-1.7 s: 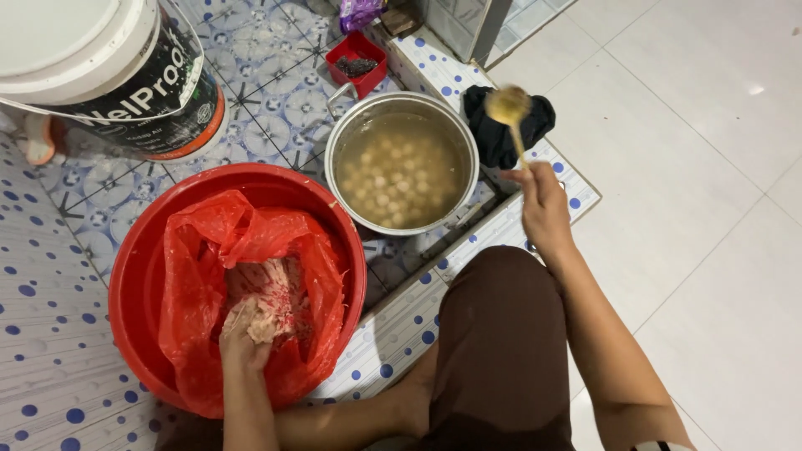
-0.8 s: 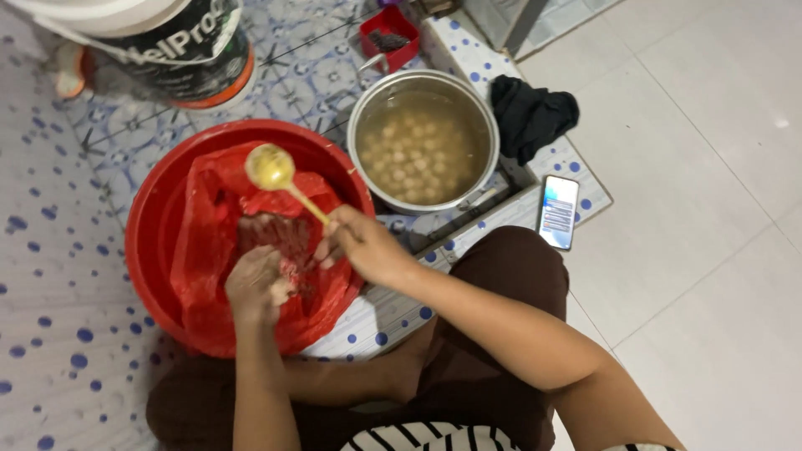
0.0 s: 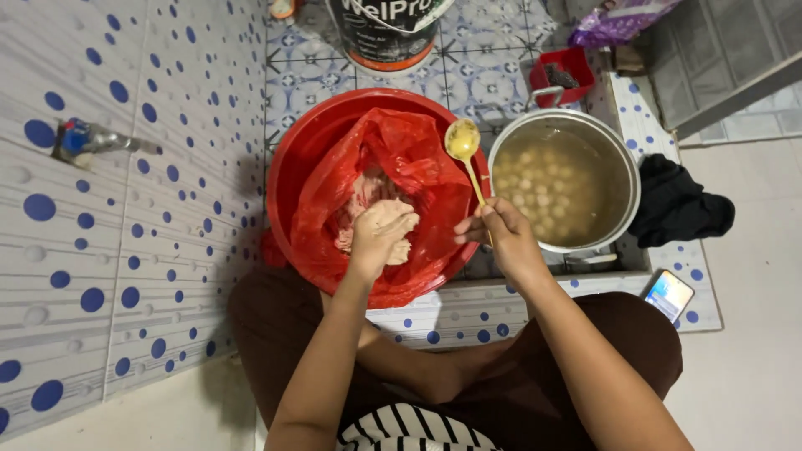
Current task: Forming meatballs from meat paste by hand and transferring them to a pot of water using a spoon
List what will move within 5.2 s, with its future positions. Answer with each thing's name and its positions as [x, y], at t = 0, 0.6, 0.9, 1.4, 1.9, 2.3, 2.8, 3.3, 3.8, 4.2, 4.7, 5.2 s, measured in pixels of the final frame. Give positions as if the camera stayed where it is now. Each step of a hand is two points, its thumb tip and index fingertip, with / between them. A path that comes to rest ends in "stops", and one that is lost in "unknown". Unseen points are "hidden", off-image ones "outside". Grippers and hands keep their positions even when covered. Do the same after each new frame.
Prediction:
gold spoon: [471, 169] [471, 172] [469, 171] [468, 172] [430, 193] [413, 211] [413, 223] [441, 208] [603, 192] [608, 203] [549, 171] [420, 254]
handful of meat paste: [393, 233] [391, 234] [392, 237] [392, 239] [393, 238] [397, 245] [393, 239] [382, 229] [384, 219] stops
pale meatball: hidden hidden hidden [382, 217] [385, 220] [388, 223] [397, 219] [420, 195] [587, 177] hidden hidden hidden
left hand: [412, 215]/[406, 208] [406, 214]/[388, 222] [415, 221]/[406, 210] [412, 221]/[400, 223] [419, 236]/[409, 219] [418, 228]/[406, 233] [412, 225]/[404, 224] [398, 227]/[395, 230] [404, 217]/[398, 223] [402, 216]/[395, 224] [406, 203]/[388, 210] [382, 194]/[381, 204]
right hand: [488, 206]/[475, 212] [488, 204]/[475, 211] [488, 205]/[474, 212] [486, 206]/[473, 212] [467, 225]/[459, 225] [452, 239]/[448, 235] [446, 252]/[439, 247] [481, 235]/[474, 236] [619, 215]/[612, 215] [623, 222]/[624, 226] [558, 206]/[549, 206] [443, 276]/[438, 273]

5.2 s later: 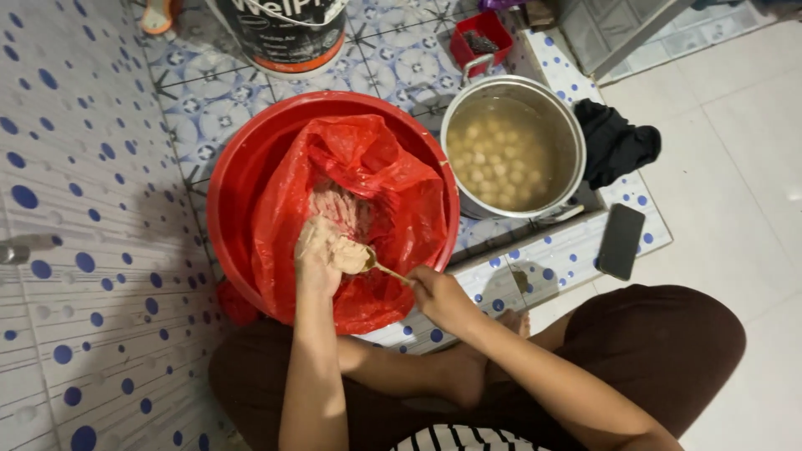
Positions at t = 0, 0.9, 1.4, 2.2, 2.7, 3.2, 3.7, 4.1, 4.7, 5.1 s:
gold spoon: [382, 268] [406, 258] [414, 251] [413, 250] [413, 249] [413, 248] [414, 248] [413, 248] [411, 248] [395, 231]
handful of meat paste: [333, 247] [316, 238] [333, 239] [336, 243] [339, 244] [339, 245] [336, 254] [338, 243] [338, 253] [343, 245]
left hand: [323, 218]/[325, 228] [342, 222]/[327, 224] [345, 232]/[347, 227] [358, 232]/[340, 237] [367, 239]/[354, 235] [357, 230]/[359, 236] [358, 232]/[348, 247] [360, 233]/[356, 230] [357, 230]/[352, 239] [371, 240]/[361, 227]
right hand: [413, 285]/[406, 282] [442, 275]/[432, 276] [449, 270]/[440, 269] [448, 270]/[438, 272] [450, 269]/[439, 269] [450, 269]/[440, 270] [450, 268]/[441, 268] [450, 268]/[440, 269] [449, 268]/[438, 267] [436, 262]/[426, 256]

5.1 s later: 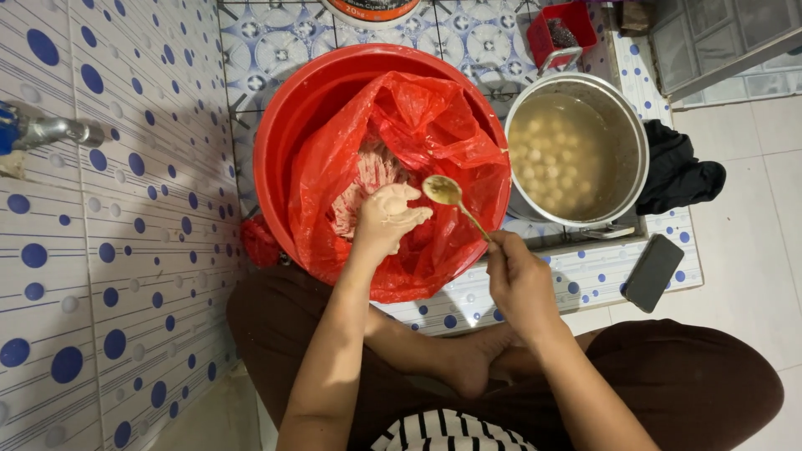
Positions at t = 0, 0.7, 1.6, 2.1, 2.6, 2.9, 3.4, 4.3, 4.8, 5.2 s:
gold spoon: [460, 205] [417, 211] [567, 190] [618, 177] [664, 113] [459, 227] [436, 254] [476, 233] [482, 229] [481, 227]
handful of meat paste: [393, 208] [394, 224] [392, 211] [392, 208] [395, 209] [385, 211] [412, 216] [394, 216] [400, 216] [402, 223]
pale meatball: [393, 204] [395, 205] [552, 165] [596, 180] hidden hidden hidden hidden hidden hidden
left hand: [424, 209]/[415, 194] [417, 209]/[409, 211] [413, 208]/[403, 214] [414, 208]/[404, 216] [418, 195]/[403, 207] [409, 194]/[386, 195] [442, 217]/[440, 218] [426, 208]/[405, 208] [419, 211]/[421, 202] [428, 217]/[418, 215]
right hand: [495, 247]/[485, 239] [454, 252]/[446, 241] [588, 216]/[579, 224] [638, 192]/[634, 191] [656, 168]/[644, 161] [492, 261]/[483, 253] [468, 266]/[455, 268] [509, 264]/[500, 257] [517, 260]/[506, 255] [518, 260]/[507, 255]

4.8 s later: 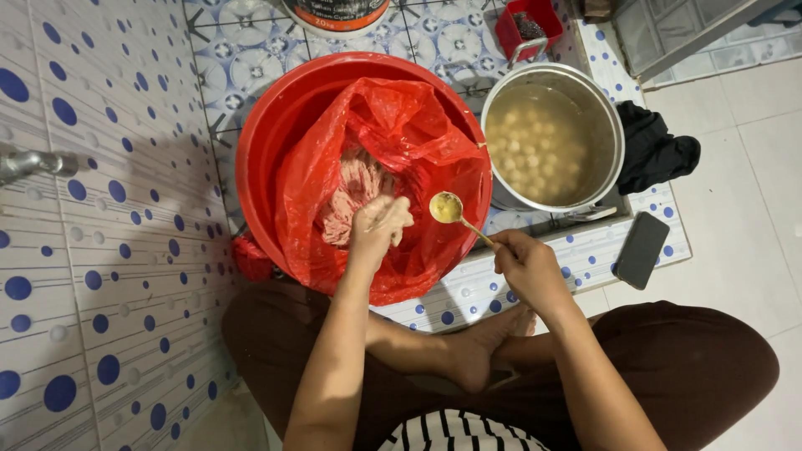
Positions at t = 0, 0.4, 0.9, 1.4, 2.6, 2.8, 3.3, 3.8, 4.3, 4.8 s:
gold spoon: [464, 222] [463, 220] [463, 219] [462, 220] [460, 221] [463, 209] [419, 209] [411, 224] [524, 180] [590, 161]
handful of meat paste: [383, 217] [386, 224] [385, 216] [385, 227] [386, 221] [390, 218] [389, 231] [381, 234] [380, 224] [383, 222]
pale meatball: hidden [387, 211] [386, 213] [385, 214] hidden hidden [387, 216] [391, 218] [509, 148] [575, 157]
left hand: [401, 210]/[402, 201] [412, 215]/[402, 215] [404, 200]/[401, 219] [409, 217]/[398, 219] [409, 212]/[404, 218] [420, 219]/[410, 206] [416, 220]/[403, 222] [402, 223]/[394, 222] stops
right hand: [501, 249]/[490, 245] [501, 248]/[491, 244] [501, 248]/[490, 244] [500, 248]/[489, 244] [499, 248]/[488, 244] [498, 244]/[489, 238] [462, 249]/[449, 234] [446, 257]/[438, 250] [554, 215]/[547, 223] [610, 182]/[605, 181]

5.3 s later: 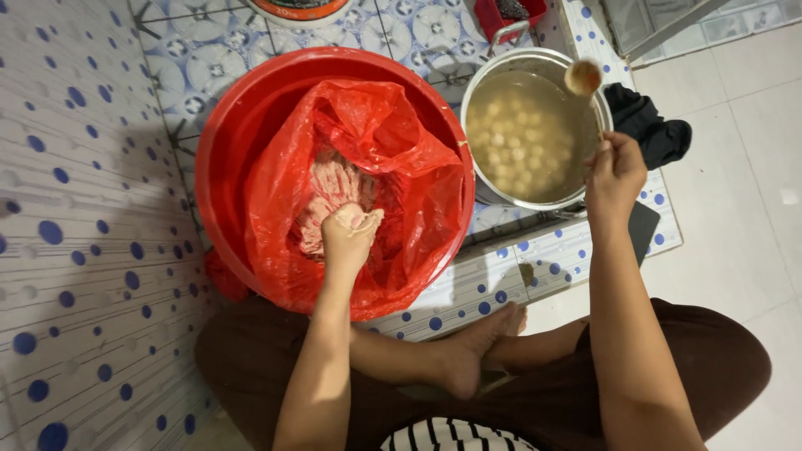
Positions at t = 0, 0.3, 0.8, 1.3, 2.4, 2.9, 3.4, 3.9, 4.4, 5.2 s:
gold spoon: [593, 105] [453, 182] [382, 242] [373, 253] [387, 242] [419, 217] [427, 213] stops
handful of meat paste: [352, 223] [342, 232] [332, 238] [333, 231] [368, 226] [353, 230] [365, 225] [365, 222] [368, 232] [367, 223]
left hand: [379, 213]/[365, 227] [355, 201]/[337, 222] [295, 184]/[315, 230] [321, 191]/[331, 208] [351, 199]/[374, 204] [355, 197]/[355, 206] [394, 222]/[380, 220] [384, 227]/[380, 229] [393, 229]/[381, 221] [396, 228]/[383, 215]
right hand: [610, 145]/[601, 137] [485, 220]/[475, 220] [415, 273]/[403, 266] [408, 293]/[397, 275] [430, 268]/[412, 251] [458, 255]/[442, 239] [467, 249]/[451, 238] stops

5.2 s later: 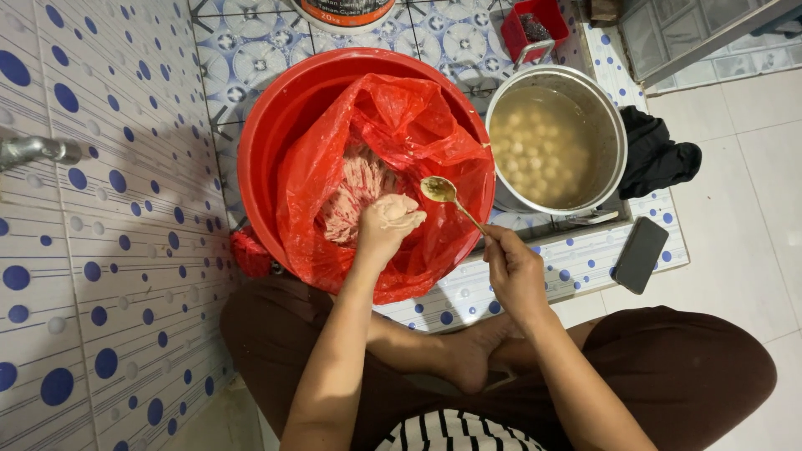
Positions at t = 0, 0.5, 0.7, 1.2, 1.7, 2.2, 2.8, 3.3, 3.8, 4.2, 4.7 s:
gold spoon: [456, 203] [456, 203] [456, 203] [456, 205] [452, 206] [431, 207] [427, 232] [569, 172] [581, 171] [669, 146] [687, 146]
handful of meat paste: [395, 213] [393, 212] [394, 212] [392, 222] [396, 214] [393, 226] [384, 230] [387, 224] [381, 223] hidden hidden
pale meatball: hidden hidden hidden [390, 210] [396, 212] [395, 214] [407, 222] [554, 157] hidden hidden hidden
left hand: [421, 219]/[410, 206] [413, 213]/[404, 209] [415, 208]/[412, 202] [416, 216]/[406, 214] [429, 219]/[413, 202] [420, 218]/[412, 222] [402, 219]/[399, 226] [404, 223]/[396, 227] [400, 217]/[394, 223] [389, 230]/[380, 216] [388, 215]/[381, 208]
right hand: [491, 239]/[477, 229] [490, 239]/[478, 229] [491, 239]/[477, 228] [489, 240]/[476, 231] [486, 242]/[472, 231] [468, 245]/[455, 231] [466, 258]/[454, 252] [588, 200]/[580, 196] [595, 199]/[589, 193] [701, 189]/[694, 182] [709, 200]/[695, 189]

